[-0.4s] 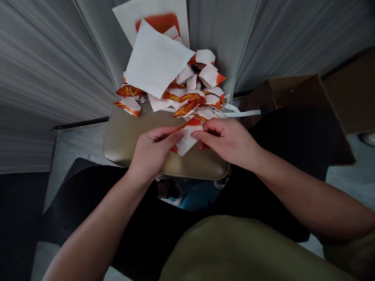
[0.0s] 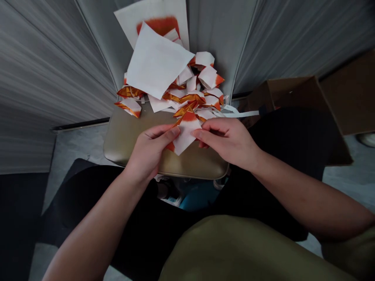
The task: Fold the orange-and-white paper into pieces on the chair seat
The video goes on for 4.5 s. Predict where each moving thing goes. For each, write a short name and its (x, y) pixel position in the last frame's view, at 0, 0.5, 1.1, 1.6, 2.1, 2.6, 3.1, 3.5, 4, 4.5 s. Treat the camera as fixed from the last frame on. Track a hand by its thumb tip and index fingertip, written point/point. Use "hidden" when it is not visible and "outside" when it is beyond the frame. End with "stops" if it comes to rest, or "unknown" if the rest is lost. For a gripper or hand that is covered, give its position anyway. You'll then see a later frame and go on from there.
orange-and-white folded paper: (185, 133) (192, 127) (196, 127) (193, 128) (194, 126) (185, 123) (184, 123) (186, 124) (199, 110) (183, 97)
left hand: (183, 128)/(177, 130) (191, 132)/(187, 131) (191, 139)/(194, 128) (189, 144)/(188, 129) (189, 141)/(190, 125) (177, 136)/(181, 110) (180, 136)/(191, 120) (180, 134)/(186, 118) (181, 119)/(177, 110) (165, 104)/(166, 109)
right hand: (189, 132)/(200, 145) (185, 140)/(189, 137) (185, 140)/(191, 138) (192, 140)/(191, 140) (195, 131)/(197, 141) (189, 127)/(188, 133) (186, 127)/(188, 130) (186, 129)/(188, 129) (207, 112)/(194, 104) (195, 126)/(191, 108)

